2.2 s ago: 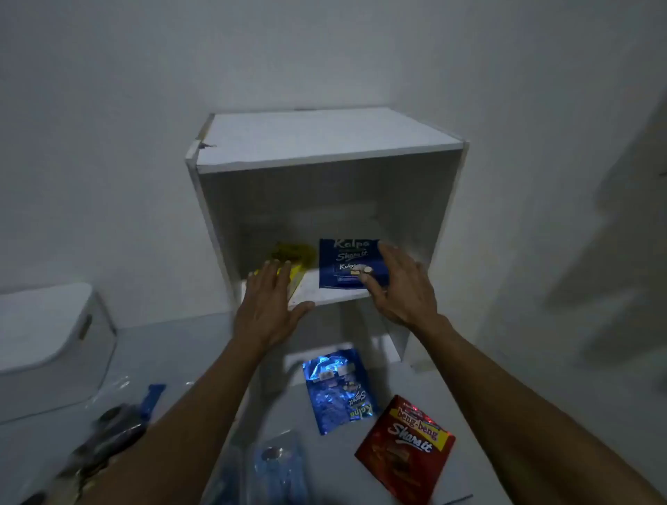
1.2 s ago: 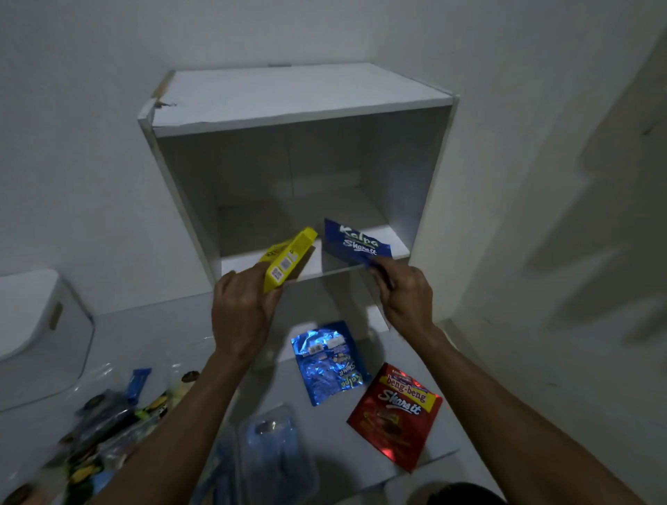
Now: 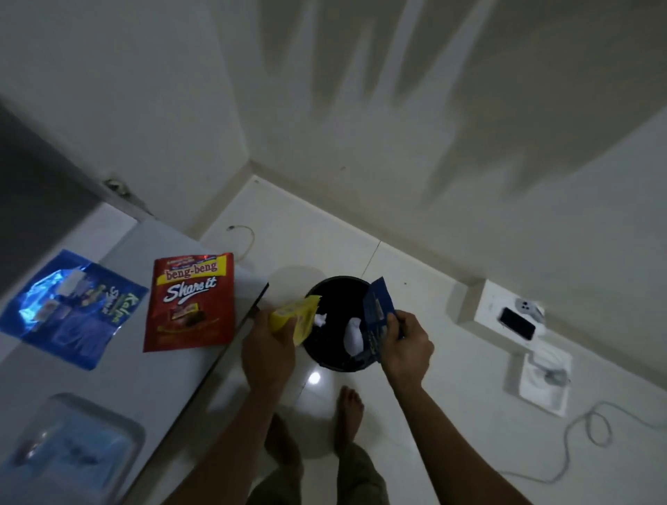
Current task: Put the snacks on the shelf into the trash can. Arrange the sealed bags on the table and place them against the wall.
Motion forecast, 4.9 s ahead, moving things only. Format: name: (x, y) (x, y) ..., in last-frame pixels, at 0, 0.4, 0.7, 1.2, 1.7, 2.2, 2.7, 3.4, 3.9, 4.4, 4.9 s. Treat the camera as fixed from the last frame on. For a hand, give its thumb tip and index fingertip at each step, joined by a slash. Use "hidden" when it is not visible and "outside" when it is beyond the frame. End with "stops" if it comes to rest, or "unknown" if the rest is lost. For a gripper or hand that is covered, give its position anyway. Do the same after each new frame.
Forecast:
yellow snack box: (297, 315) (322, 317) (329, 341) stops
dark blue Kalpa pouch: (378, 315) (365, 318) (342, 326) (342, 326) (342, 326) (342, 326) (342, 326) (342, 326) (342, 326) hidden hidden
shiny blue Kalpa pouch: (73, 308) (73, 308) (73, 308) (73, 308) (88, 308) (118, 314) (102, 308) (291, 279) (328, 307) (341, 328) (341, 328)
red Beng-Beng pouch: (191, 301) (191, 301) (191, 301) (191, 301) (199, 300) (222, 311) (228, 292) (387, 261) (377, 306) (354, 328) (354, 328)
left hand: (294, 314)/(278, 318) (343, 308)/(319, 302) (341, 305)/(318, 302) (195, 330)/(175, 330) (34, 319)/(14, 327) (45, 316)/(13, 317) outside (284, 283)/(286, 291) (334, 299)/(329, 305) (334, 300)/(314, 297) (253, 393)/(219, 387)
right hand: (397, 315)/(393, 316) (387, 306)/(393, 301) (391, 305)/(397, 298) (281, 288)/(288, 272) (204, 264)/(224, 244) (205, 265)/(227, 255) (226, 252)/(238, 251) (431, 258)/(426, 257) (406, 296)/(402, 294) (391, 289)/(398, 280) (339, 320)/(344, 301)

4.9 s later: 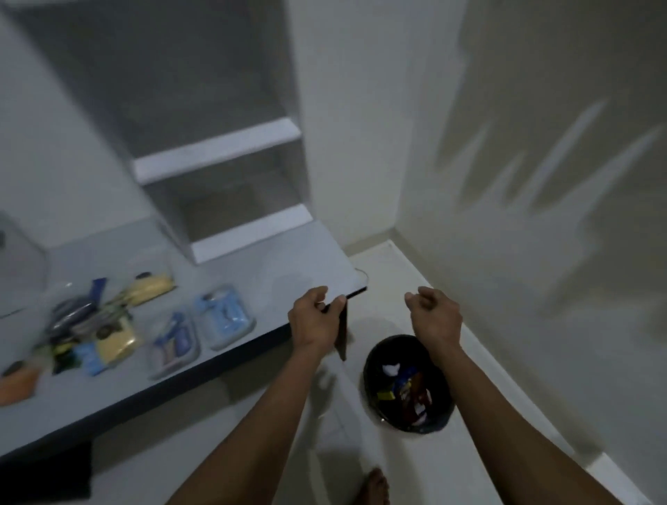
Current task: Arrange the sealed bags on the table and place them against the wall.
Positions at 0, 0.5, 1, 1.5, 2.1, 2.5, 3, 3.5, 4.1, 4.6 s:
clear bag of yellow sticks: (113, 338) (113, 338) (113, 338) (113, 338) (118, 333) (94, 318) (33, 301) outside outside outside
left hand: (343, 297)/(326, 291) (181, 409)/(165, 399) (30, 410)/(17, 410) (46, 338)/(35, 343) (85, 322)/(87, 326) (57, 309)/(62, 311) outside/(5, 293) outside outside outside
right hand: (408, 295)/(417, 293) (258, 359)/(270, 349) (119, 336)/(128, 324) (97, 289)/(100, 286) (108, 305)/(119, 290) (81, 298)/(88, 280) (11, 279)/(17, 280) outside outside outside

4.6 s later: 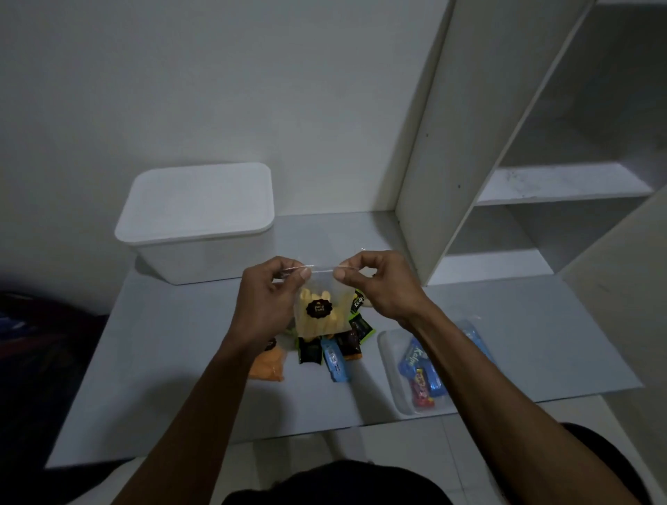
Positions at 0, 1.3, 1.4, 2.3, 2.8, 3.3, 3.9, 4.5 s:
clear bag of yellow sticks: (321, 306) (323, 292) (323, 296) (319, 288) (322, 300) (286, 306) (323, 261) (322, 200)
left hand: (304, 270)/(308, 271) (316, 263)/(320, 261) (319, 264)/(322, 261) (304, 262)/(311, 274) (310, 275)/(318, 286) (270, 271)/(273, 273) (304, 237)/(307, 238) (305, 188)/(302, 191)
right hand: (334, 270)/(339, 274) (330, 248)/(329, 266) (327, 256)/(328, 268) (326, 274)/(325, 284) (332, 279)/(326, 288) (318, 281)/(318, 280) (351, 242)/(351, 247) (336, 189)/(338, 193)

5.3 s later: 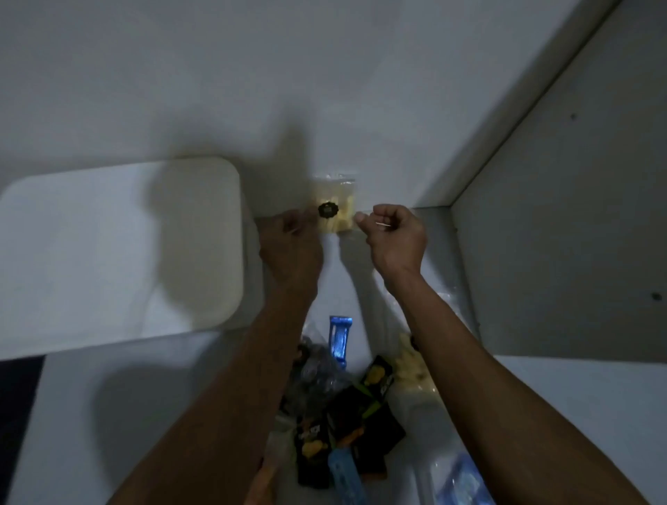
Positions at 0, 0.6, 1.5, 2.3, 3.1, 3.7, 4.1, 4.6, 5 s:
clear bag of orange snacks: (263, 481) (263, 481) outside outside outside outside outside outside outside
left hand: (310, 208)/(305, 215) (216, 450)/(207, 434) outside outside outside outside outside outside outside
right hand: (355, 215)/(369, 214) (294, 447)/(299, 444) outside outside outside outside outside outside outside

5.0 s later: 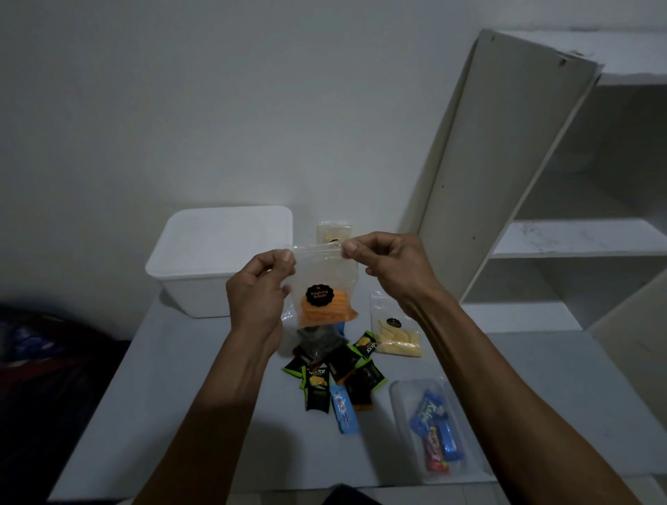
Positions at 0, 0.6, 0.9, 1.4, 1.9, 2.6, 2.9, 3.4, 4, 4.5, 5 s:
clear bag of orange snacks: (322, 288) (323, 304) (325, 309) (317, 314) (315, 322) (296, 313) (315, 318) (375, 247) (385, 240) (383, 238) (378, 238)
left hand: (291, 254)/(289, 254) (307, 259)/(313, 263) (316, 258)/(317, 275) (306, 269)/(313, 278) (302, 279)/(310, 293) (273, 276)/(273, 278) (291, 284)/(292, 283) (356, 230)/(355, 228) (369, 226)/(369, 226) (369, 225)/(363, 230) (334, 263)/(331, 265)
right hand: (349, 244)/(346, 248) (331, 262)/(331, 271) (326, 273)/(327, 283) (326, 285)/(324, 290) (327, 290)/(324, 298) (331, 293)/(332, 298) (349, 295)/(348, 299) (399, 235)/(397, 237) (402, 231)/(400, 233) (402, 233)/(401, 233) (365, 267)/(364, 265)

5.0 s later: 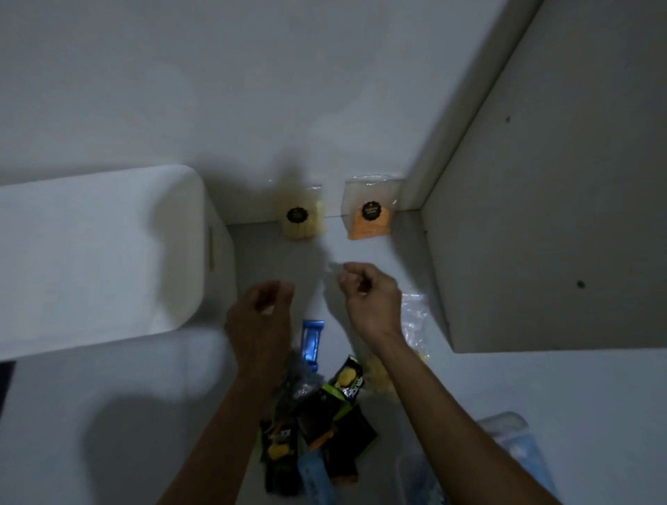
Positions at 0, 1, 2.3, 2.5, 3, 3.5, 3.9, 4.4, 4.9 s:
clear bag of dark snacks: (299, 383) (263, 403) hidden hidden hidden outside outside outside outside
left hand: (288, 285)/(283, 285) (237, 404)/(233, 407) unknown
right hand: (345, 275)/(344, 268) (282, 400)/(279, 385) unknown

